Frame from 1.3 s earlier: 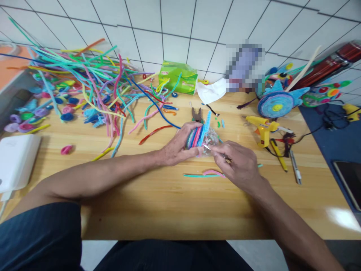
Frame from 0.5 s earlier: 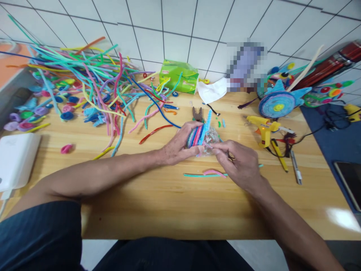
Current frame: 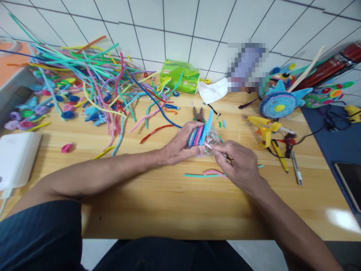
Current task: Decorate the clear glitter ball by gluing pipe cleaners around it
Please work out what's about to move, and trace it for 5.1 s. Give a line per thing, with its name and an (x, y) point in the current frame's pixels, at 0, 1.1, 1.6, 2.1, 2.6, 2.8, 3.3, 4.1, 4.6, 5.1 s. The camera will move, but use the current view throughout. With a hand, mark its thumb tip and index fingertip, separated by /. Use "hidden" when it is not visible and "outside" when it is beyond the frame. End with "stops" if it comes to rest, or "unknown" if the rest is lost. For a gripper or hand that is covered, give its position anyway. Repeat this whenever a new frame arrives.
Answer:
small metal scissors: (219, 152) (214, 156) (214, 157) (213, 157) (213, 158) (212, 158) (211, 161) (210, 162) (222, 152) (224, 158)
right hand: (216, 151)/(207, 149) (212, 155)/(204, 148) (213, 155)/(206, 150) (212, 155)/(205, 151) (209, 156)/(205, 151) (209, 156)/(205, 152) (206, 159)/(204, 150) (208, 163)/(205, 155) (220, 155)/(216, 146) (205, 155)/(213, 141)

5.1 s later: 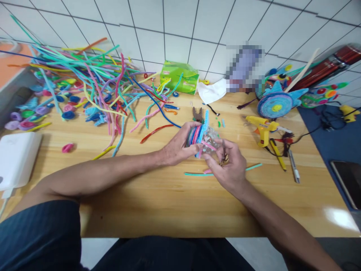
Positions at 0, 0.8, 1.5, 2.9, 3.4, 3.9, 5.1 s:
clear glitter ball wrapped in pipe cleaners: (204, 138) (205, 139) (205, 138) hidden (194, 130) (196, 131) (196, 134)
right hand: (205, 153)/(213, 140) (204, 153)/(201, 148) (204, 153)/(203, 149) (202, 146)/(205, 130) (198, 142)/(192, 133) (199, 146)/(192, 138) (195, 149)/(194, 136)

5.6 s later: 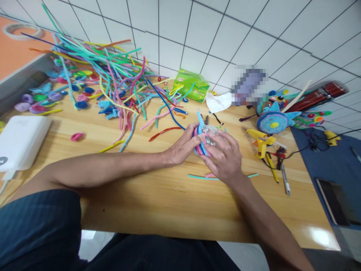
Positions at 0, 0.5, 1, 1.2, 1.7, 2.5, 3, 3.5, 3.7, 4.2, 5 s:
left hand: (203, 135)/(203, 128) (203, 136)/(203, 130) (203, 139)/(201, 131) (203, 140)/(201, 131) (202, 139)/(202, 131) (204, 137)/(203, 130) (204, 135)/(201, 128) (213, 136)/(208, 139) (215, 138)/(207, 140) (213, 140)/(206, 141) (206, 138)/(212, 138)

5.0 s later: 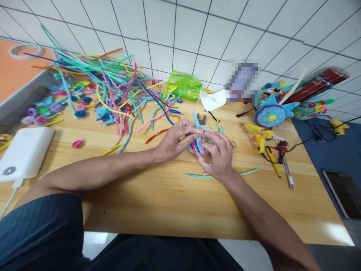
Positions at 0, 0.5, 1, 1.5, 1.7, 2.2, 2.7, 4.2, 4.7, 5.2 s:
clear glitter ball wrapped in pipe cleaners: (201, 140) (202, 140) (201, 139) (200, 138) (201, 136) (202, 136) (201, 136) (204, 138) (206, 140) (208, 141)
left hand: (199, 136)/(204, 136) (193, 142)/(210, 133) (200, 136)/(199, 137) (199, 138)/(197, 138) (198, 136)/(196, 137) (199, 138)/(198, 137) (196, 132)/(196, 134) (198, 143)/(201, 125) (197, 138)/(200, 128) (205, 136)/(207, 134)
right hand: (198, 149)/(200, 146) (199, 150)/(199, 145) (198, 150)/(199, 146) (198, 149)/(197, 146) (198, 148)/(196, 144) (195, 147)/(195, 147) (198, 146)/(198, 141) (228, 164)/(226, 164) (232, 145)/(230, 145) (235, 141)/(239, 144)

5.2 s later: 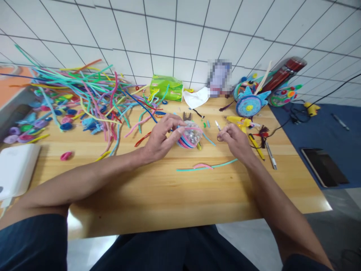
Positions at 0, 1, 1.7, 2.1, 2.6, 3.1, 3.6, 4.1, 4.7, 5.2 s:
small metal scissors: (219, 131) (195, 163) (194, 164) (194, 164) (193, 164) (196, 162) (196, 162) (192, 160) (194, 164) (194, 164)
left hand: (184, 130)/(187, 128) (197, 157)/(193, 156) (195, 153)/(191, 154) (194, 151)/(191, 155) (194, 151)/(190, 154) (194, 149)/(192, 152) (195, 150)/(192, 152) (192, 146)/(187, 150) (194, 149)/(189, 153) (193, 147)/(189, 152)
right hand: (218, 132)/(221, 134) (193, 161)/(195, 165) (191, 160)/(195, 164) (193, 161)/(194, 164) (192, 160)/(193, 163) (194, 159)/(194, 162) (195, 158)/(193, 162) (194, 163)/(187, 162) (196, 176)/(188, 172) (196, 175)/(188, 171)

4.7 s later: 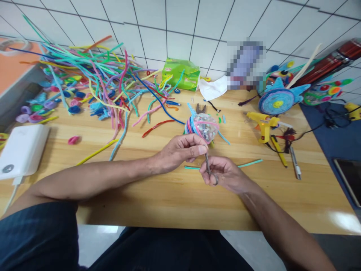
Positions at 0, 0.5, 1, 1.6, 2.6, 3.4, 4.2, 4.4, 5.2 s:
small metal scissors: (208, 166) (208, 165) (209, 164) (207, 159) (207, 155) (213, 156) (247, 136) (248, 132) (244, 146)
left hand: (213, 149)/(203, 152) (212, 147)/(203, 151) (209, 142)/(200, 150) (206, 139)/(202, 143) (200, 140)/(194, 148) (210, 144)/(204, 148) (200, 126)/(189, 140) (202, 133)/(190, 147) (201, 142)/(189, 155)
right hand: (210, 180)/(200, 172) (211, 179)/(200, 172) (218, 179)/(202, 173) (205, 173)/(201, 167) (203, 159)/(205, 154) (218, 169)/(205, 166) (239, 142)/(234, 135) (245, 139)/(242, 139) (233, 157)/(232, 159)

